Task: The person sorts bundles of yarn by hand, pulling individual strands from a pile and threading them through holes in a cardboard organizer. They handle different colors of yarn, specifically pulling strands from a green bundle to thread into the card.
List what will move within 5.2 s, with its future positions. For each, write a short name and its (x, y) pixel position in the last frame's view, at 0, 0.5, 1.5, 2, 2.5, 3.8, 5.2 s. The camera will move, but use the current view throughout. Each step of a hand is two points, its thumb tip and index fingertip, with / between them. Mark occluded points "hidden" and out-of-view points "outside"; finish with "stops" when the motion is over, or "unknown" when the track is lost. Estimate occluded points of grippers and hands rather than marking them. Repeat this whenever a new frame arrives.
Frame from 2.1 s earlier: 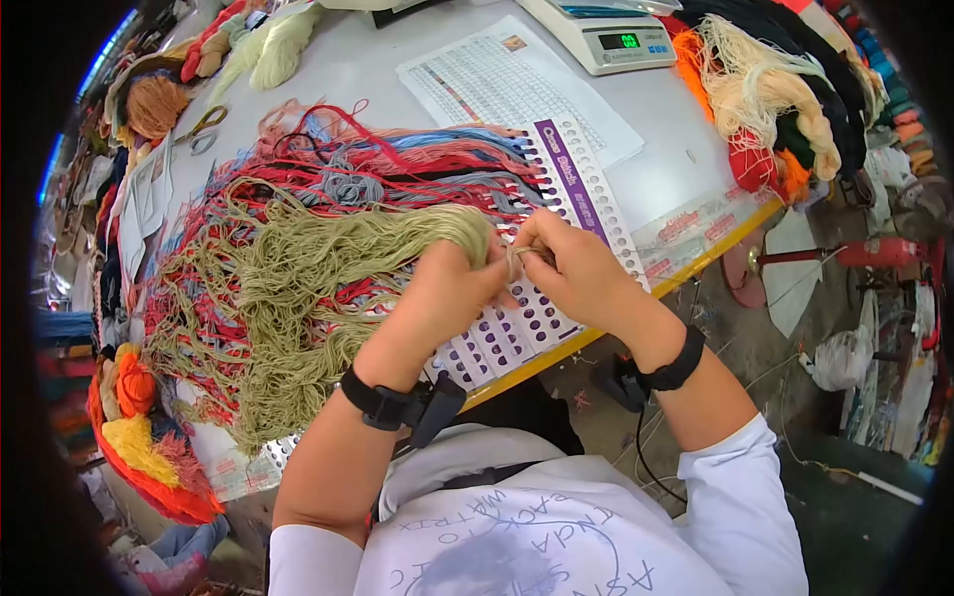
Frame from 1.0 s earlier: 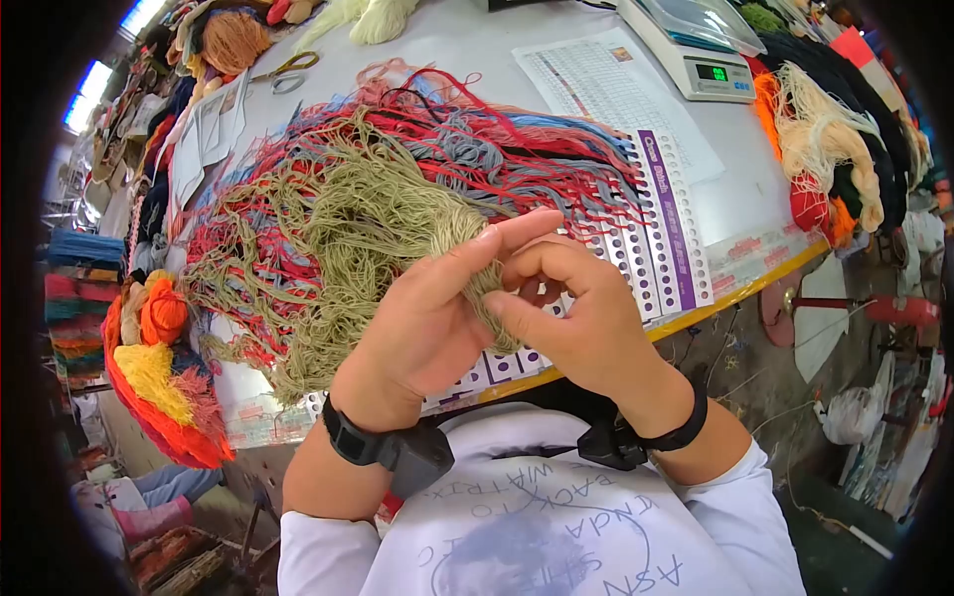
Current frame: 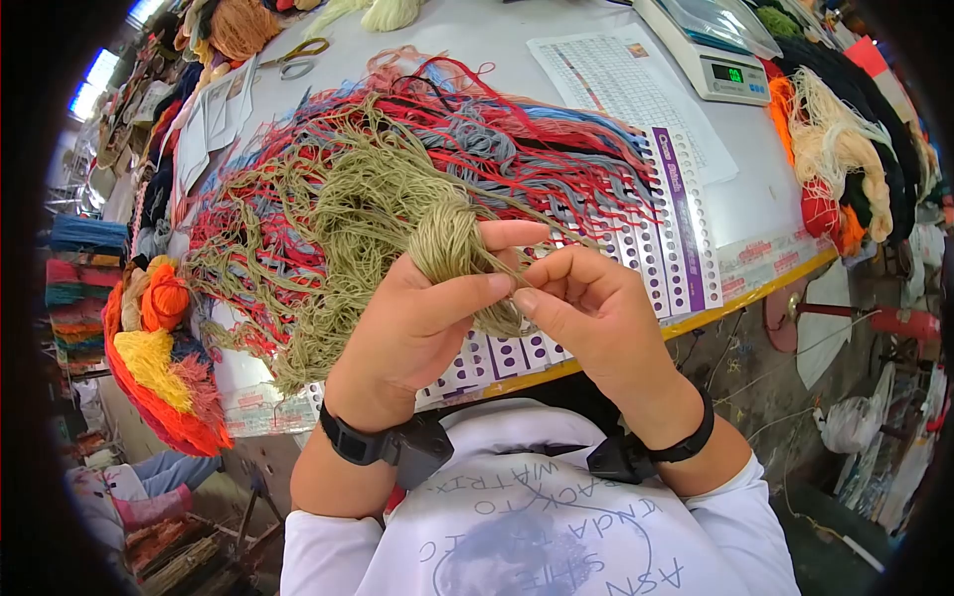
olive green yarn bundle: (395, 216) (399, 199) (460, 197) (469, 199) (453, 189) (412, 176) (374, 212)
olive green yarn strand: hidden (528, 267) (724, 205) (707, 211) (619, 224) hidden hidden
left hand: (508, 283)/(532, 226) (479, 287)/(535, 226) (626, 247)/(632, 249) (634, 243)/(629, 259) (539, 147)/(545, 143) (482, 142)/(539, 144) (254, 112)/(261, 110)
right hand: (525, 296)/(528, 292) (589, 295)/(579, 308) (645, 240)/(641, 241) (652, 252)/(647, 243) (665, 254)/(660, 239) (619, 235)/(618, 216) (922, 313)/(917, 326)

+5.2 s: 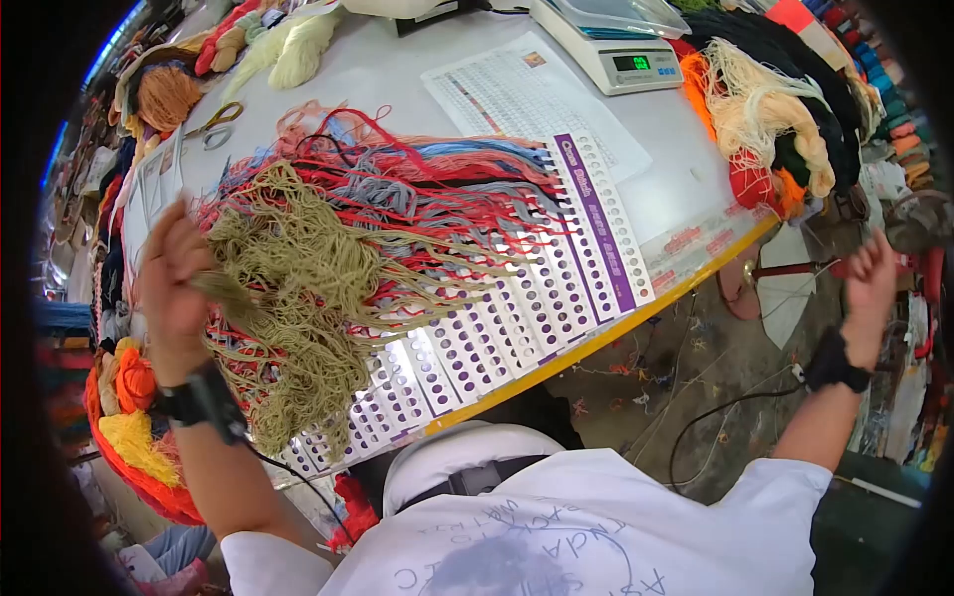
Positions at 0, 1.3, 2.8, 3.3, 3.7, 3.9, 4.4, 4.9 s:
olive green yarn bundle: (291, 283) (363, 243) (275, 228) (312, 266) (299, 270) (306, 275) (293, 280) (403, 226)
olive green yarn strand: hidden hidden hidden hidden hidden hidden (806, 297) (593, 226)
left hand: (172, 211)/(176, 209) (512, 214)/(510, 218) (322, 189)/(374, 172) (370, 269)/(449, 241) (367, 295)/(414, 262) (384, 325)/(423, 309) (161, 208)/(162, 209) (587, 244)/(593, 246)
right hand: (880, 262)/(877, 276) (590, 261)/(578, 240) (533, 247)/(528, 238) (433, 326)/(438, 324) (434, 320)/(429, 325) (432, 355)/(425, 350) (900, 264)/(899, 276) (601, 230)/(600, 230)

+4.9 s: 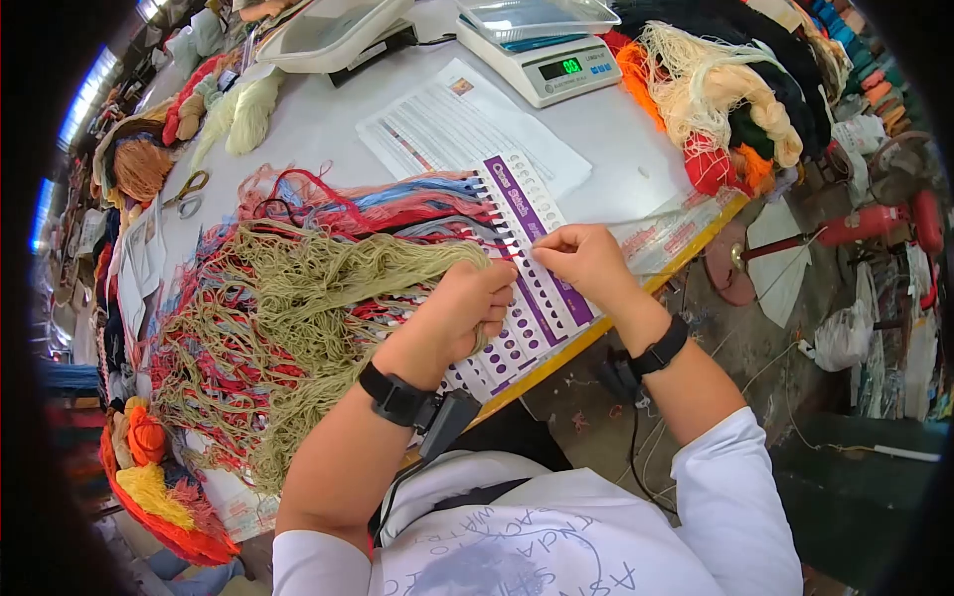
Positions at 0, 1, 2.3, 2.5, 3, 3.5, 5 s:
olive green yarn bundle: (335, 283) (306, 293) (161, 430) (144, 474) (145, 497) (134, 507) outside
olive green yarn strand: (525, 250) (483, 256) hidden hidden hidden hidden hidden
left hand: (515, 271)/(523, 272) (384, 202)/(394, 206) (153, 440)/(185, 358) unknown
right hand: (538, 251)/(539, 250) (553, 265)/(557, 263) (287, 282)/(246, 186) (165, 419)/(141, 387) (123, 474)/(119, 464) (118, 459)/(113, 452) (207, 546)/(188, 535)

